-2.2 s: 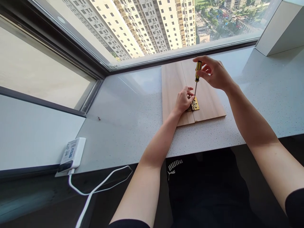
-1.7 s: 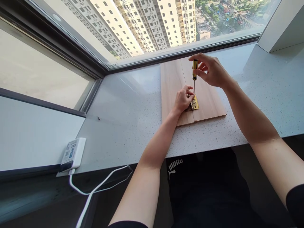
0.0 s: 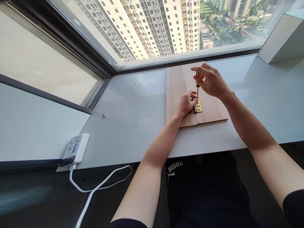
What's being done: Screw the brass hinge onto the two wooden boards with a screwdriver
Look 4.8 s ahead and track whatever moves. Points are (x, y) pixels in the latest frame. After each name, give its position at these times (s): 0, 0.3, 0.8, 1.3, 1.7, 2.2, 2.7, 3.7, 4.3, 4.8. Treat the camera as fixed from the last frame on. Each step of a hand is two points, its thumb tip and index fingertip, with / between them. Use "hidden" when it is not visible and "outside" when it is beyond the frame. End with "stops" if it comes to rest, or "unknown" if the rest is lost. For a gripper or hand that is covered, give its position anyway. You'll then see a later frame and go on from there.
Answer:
yellow and black screwdriver: (198, 85) (198, 85) (198, 85) (199, 87) (198, 87) (201, 85) (200, 86) (200, 86) (204, 87) (200, 87)
left hand: (196, 99)/(197, 95) (196, 98)/(197, 95) (184, 93)/(184, 90) (181, 97)/(180, 97) stops
right hand: (195, 76)/(187, 70) (194, 76)/(187, 68) (193, 79)/(186, 72) (195, 80)/(193, 79) (193, 82)/(188, 80) (198, 77)/(194, 74) (197, 79)/(194, 78) (198, 80)/(195, 79) (204, 80)/(201, 80) (199, 81)/(198, 81)

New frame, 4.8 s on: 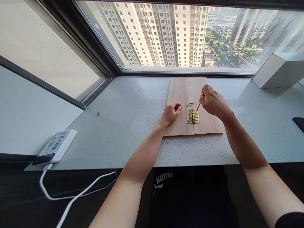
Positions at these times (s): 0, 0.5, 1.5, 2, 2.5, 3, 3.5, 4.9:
yellow and black screwdriver: (201, 100) (203, 99) (201, 99) (203, 100) (201, 101) (202, 99) (199, 100) (206, 89)
small metal screw: (189, 106) (189, 106) (189, 106) (189, 106) (189, 106) (189, 106) (189, 106) (195, 111)
left hand: (182, 106)/(182, 108) (182, 106)/(182, 108) (182, 107)/(182, 109) (182, 107)/(182, 108) (182, 107)/(182, 109) (182, 107)/(182, 108) (183, 108)/(183, 106) (194, 112)/(195, 115)
right hand: (201, 95)/(200, 95) (203, 92)/(200, 92) (201, 94)/(199, 93) (199, 94)/(209, 96) (198, 97)/(195, 91) (198, 93)/(207, 96) (198, 99)/(199, 98) (201, 88)/(203, 84)

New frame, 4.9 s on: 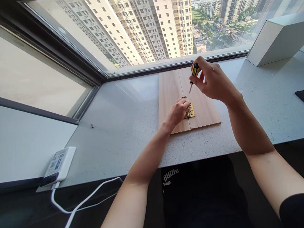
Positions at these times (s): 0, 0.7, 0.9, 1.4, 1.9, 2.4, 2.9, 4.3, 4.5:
yellow and black screwdriver: (193, 79) (196, 78) (194, 89) (191, 93) (193, 92) (191, 94) (189, 94) (193, 95) (192, 94)
left hand: (188, 106)/(190, 109) (189, 106)/(190, 107) (189, 107)/(190, 106) (190, 107)/(190, 101) (190, 107)/(190, 101) (190, 107)/(191, 102) (190, 107)/(191, 103) (174, 102)/(173, 101) (174, 102)/(173, 101)
right hand: (187, 79)/(189, 73) (190, 77)/(193, 70) (188, 88)/(188, 79) (188, 92)/(185, 86) (191, 89)/(187, 83) (188, 91)/(182, 86) (187, 87)/(176, 81) (188, 87)/(187, 87) (190, 88)/(186, 86)

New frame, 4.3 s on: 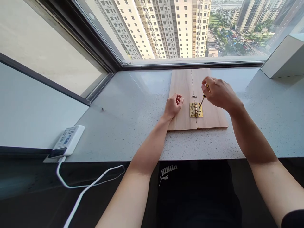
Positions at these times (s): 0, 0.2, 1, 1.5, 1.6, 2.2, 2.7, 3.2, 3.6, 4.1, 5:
left hand: (183, 99)/(182, 99) (183, 100)/(182, 99) (183, 99)/(183, 99) (183, 100)/(183, 99) (183, 100)/(183, 99) (183, 100)/(183, 99) (183, 100)/(183, 99) (184, 100)/(183, 99) (184, 100)/(183, 100) (184, 102)/(185, 102) (192, 98)/(193, 99)
right hand: (201, 87)/(200, 87) (203, 88)/(199, 86) (207, 90)/(206, 88) (209, 93)/(206, 86) (207, 95)/(204, 87) (207, 93)/(206, 86) (207, 95)/(207, 86) (207, 92)/(207, 88) (208, 93)/(207, 86) (206, 96)/(203, 88) (207, 96)/(207, 94)

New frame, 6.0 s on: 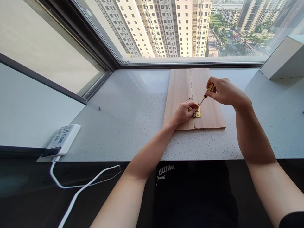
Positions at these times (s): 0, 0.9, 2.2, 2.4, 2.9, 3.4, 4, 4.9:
small metal screw: (190, 99) (190, 99) (190, 99) (190, 99) (190, 99) (189, 100) (187, 101) (185, 102)
left hand: (198, 109)/(198, 108) (198, 111)/(201, 103) (198, 111)/(202, 105) (198, 111)/(201, 106) (186, 102)/(189, 99) (190, 100)/(194, 100) (187, 100)/(193, 99) (185, 101)/(190, 100)
right hand: (206, 94)/(207, 90) (208, 97)/(207, 92) (199, 93)/(197, 93) (201, 94)/(198, 91) (200, 92)/(196, 90) (201, 91)/(196, 90) (200, 93)/(200, 91) (199, 92)/(194, 86)

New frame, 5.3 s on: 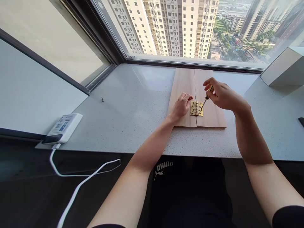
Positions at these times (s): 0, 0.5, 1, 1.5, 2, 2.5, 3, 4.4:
small metal screw: (192, 99) (193, 100) (194, 100) (195, 100) (196, 101) (200, 109) (201, 110) (203, 109)
left hand: (188, 100)/(193, 100) (189, 101)/(194, 102) (190, 102)/(194, 102) (191, 102)/(195, 103) (193, 103)/(195, 103) (200, 108)/(198, 108) stops
right hand: (206, 92)/(203, 88) (202, 92)/(196, 89) (202, 91)/(199, 88) (202, 91)/(199, 90) (201, 89)/(199, 90) (200, 91)/(203, 91) (204, 93)/(198, 90) (201, 91)/(197, 90)

